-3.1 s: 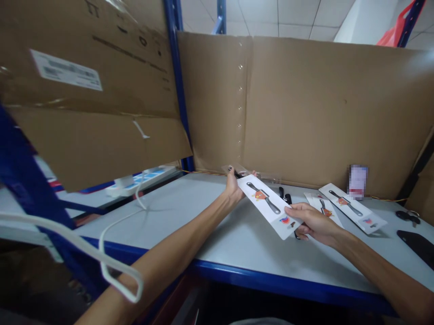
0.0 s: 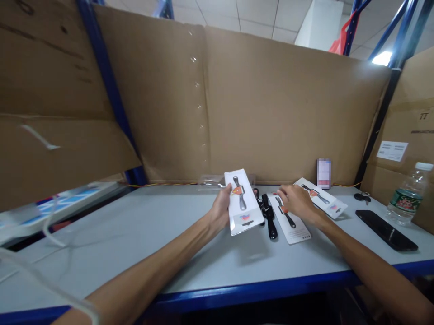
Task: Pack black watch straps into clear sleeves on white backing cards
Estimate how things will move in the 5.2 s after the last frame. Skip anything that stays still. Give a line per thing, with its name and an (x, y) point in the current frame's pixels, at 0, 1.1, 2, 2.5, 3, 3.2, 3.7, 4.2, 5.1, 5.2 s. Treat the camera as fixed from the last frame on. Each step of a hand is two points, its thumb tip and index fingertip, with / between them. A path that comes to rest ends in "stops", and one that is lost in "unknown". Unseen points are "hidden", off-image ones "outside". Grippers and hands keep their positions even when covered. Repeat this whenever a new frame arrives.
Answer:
white watch backing card: (243, 200) (312, 197) (309, 200) stops
clear plastic sleeve: (220, 181) (220, 181) (220, 181) (228, 183) (223, 186) (222, 184) (254, 186) (249, 171) (228, 178) (232, 179)
left hand: (234, 184)/(251, 186) (255, 190)/(257, 196) (244, 181)/(244, 183) (224, 194)/(225, 193) (223, 193)/(225, 187) (223, 192)/(227, 184) (246, 195)/(249, 186) (246, 171)/(245, 171) (219, 165)/(238, 171) (221, 165)/(240, 171)
right hand: (276, 193)/(278, 201) (312, 192)/(314, 195) (310, 178)/(312, 184) (296, 187)/(297, 192) (292, 193)/(293, 197) (291, 194)/(293, 198) (279, 182)/(281, 187) (266, 195)/(270, 197) (270, 227)/(279, 232) (274, 224)/(280, 229)

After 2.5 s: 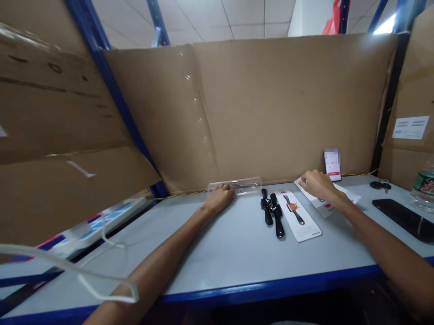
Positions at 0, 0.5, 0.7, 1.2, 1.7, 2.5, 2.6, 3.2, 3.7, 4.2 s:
black strap watch: (277, 213) (277, 213) (277, 213) (277, 213) (277, 213) (275, 213) (277, 212) (276, 195) (286, 165) (272, 199)
clear plastic sleeve: (235, 187) (231, 190) (230, 188) (254, 188) (243, 174) (230, 183) (234, 183) (238, 181) (246, 188) (254, 202)
left hand: (234, 197)/(236, 196) (233, 197)/(236, 191) (234, 196)/(236, 187) (253, 197)/(255, 188) (247, 173)/(248, 174) (223, 171)/(243, 174) (225, 171)/(244, 174) (232, 172)/(249, 177) (241, 175)/(257, 183) (257, 182)/(268, 199)
right hand: (302, 182)/(305, 187) (300, 189)/(302, 193) (299, 190)/(302, 194) (282, 180)/(286, 185) (269, 194)/(274, 197) (279, 225)/(288, 230) (283, 223)/(289, 227) (291, 202)/(286, 203) (297, 170)/(302, 174) (287, 187)/(288, 186)

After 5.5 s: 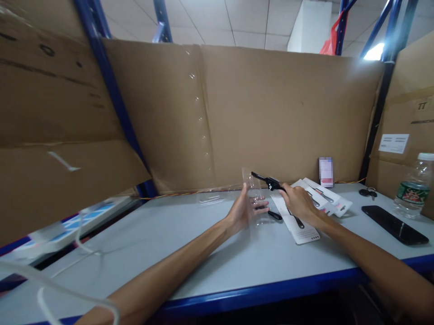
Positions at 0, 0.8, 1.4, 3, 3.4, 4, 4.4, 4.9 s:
white watch backing card: (298, 222) (298, 222) (296, 214) (278, 186) (273, 190) (232, 195) (232, 208) (232, 207)
black strap watch: (272, 183) (248, 199) (225, 192) (222, 187) (221, 187) (194, 185) (198, 185) (202, 183)
clear plastic sleeve: (254, 199) (249, 200) (226, 192) (222, 186) (221, 186) (196, 185) (199, 183) (203, 183)
left hand: (247, 183)/(259, 186) (249, 191)/(251, 189) (223, 183)/(226, 183) (220, 184)/(221, 182) (219, 185)/(221, 181) (199, 182)/(201, 176) (187, 178)/(203, 175) (198, 178)/(216, 176)
right hand: (282, 191)/(283, 191) (284, 191)/(287, 195) (286, 208)/(293, 197) (283, 182)/(283, 189) (276, 189)/(269, 201) (270, 192)/(271, 202) (259, 215)/(264, 230) (256, 218)/(260, 231)

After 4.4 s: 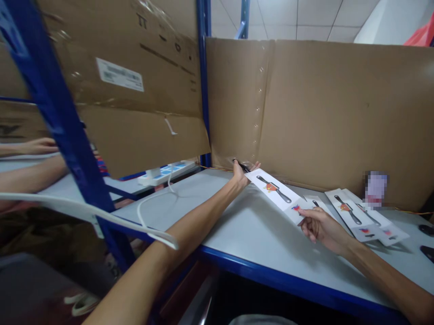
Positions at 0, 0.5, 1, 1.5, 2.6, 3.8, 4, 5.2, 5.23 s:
white watch backing card: (278, 195) (279, 194) (282, 194) (282, 190) (289, 192) (348, 217) (344, 218) (352, 215) (352, 215)
clear plastic sleeve: (253, 178) (253, 178) (253, 178) (253, 178) (253, 178) (259, 179) (262, 178) (268, 173) (268, 177)
left hand: (236, 159)/(248, 160) (245, 161)/(258, 164) (273, 175)/(282, 179) (275, 172)/(286, 177) (282, 179)/(289, 184) (262, 182)/(264, 174) (261, 187)/(263, 174) (266, 174)/(267, 172) (267, 175)/(267, 172)
right hand: (297, 210)/(299, 226) (294, 212)/(295, 225) (292, 211)/(289, 226) (290, 210)/(290, 222) (291, 206)/(290, 218) (344, 211)/(354, 215) (342, 215)/(349, 216) (302, 216)/(306, 217) (302, 216)/(306, 218)

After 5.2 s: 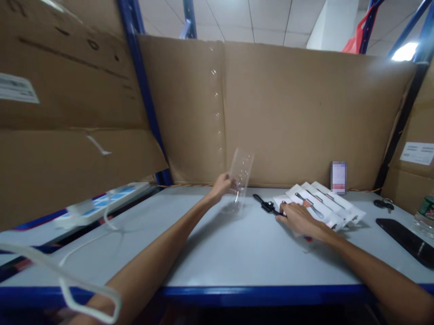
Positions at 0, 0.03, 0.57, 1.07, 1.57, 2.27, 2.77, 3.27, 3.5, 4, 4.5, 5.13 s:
black strap watch: (268, 207) (268, 208) (272, 194) (269, 200) (273, 211) (318, 151) (364, 150) outside (346, 135) (301, 174) (265, 205) (251, 193)
clear plastic sleeve: (238, 180) (239, 184) (239, 191) (249, 207) (253, 218) (255, 201) (257, 200) (257, 201) (256, 199) (263, 195) (267, 207) (250, 194)
left hand: (237, 181)/(237, 179) (238, 182)/(238, 179) (242, 182)/(245, 181) (261, 185)/(262, 198) (267, 189)/(268, 204) (255, 184)/(261, 187) (254, 184)/(261, 187) (255, 184)/(262, 187) (255, 183)/(261, 188) (260, 185)/(267, 187) (270, 200)/(269, 194) (255, 192)/(249, 185)
right hand: (278, 216)/(283, 217) (279, 217)/(283, 217) (283, 201)/(287, 202) (296, 196)/(291, 198) (294, 201)/(291, 201) (324, 162)/(321, 176) unknown

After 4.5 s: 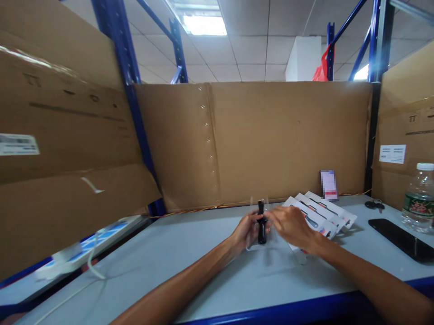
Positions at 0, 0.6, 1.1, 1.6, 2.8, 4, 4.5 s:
white watch backing card: (296, 248) (288, 232) (286, 232) (282, 235) (295, 241) (281, 230) (277, 221)
black strap watch: (261, 222) (246, 211) (233, 204) hidden (263, 208) (221, 208) (216, 209)
clear plastic sleeve: (259, 223) (245, 212) (232, 205) hidden (257, 207) (221, 207) (217, 208)
left hand: (264, 216)/(263, 209) (250, 209)/(243, 203) (237, 202)/(230, 197) unknown
right hand: (266, 213)/(269, 223) (283, 234)/(292, 229) (283, 237)/(290, 232) (288, 238)/(289, 230) (283, 215)/(282, 208) (284, 231)/(286, 229) (280, 223)/(282, 216)

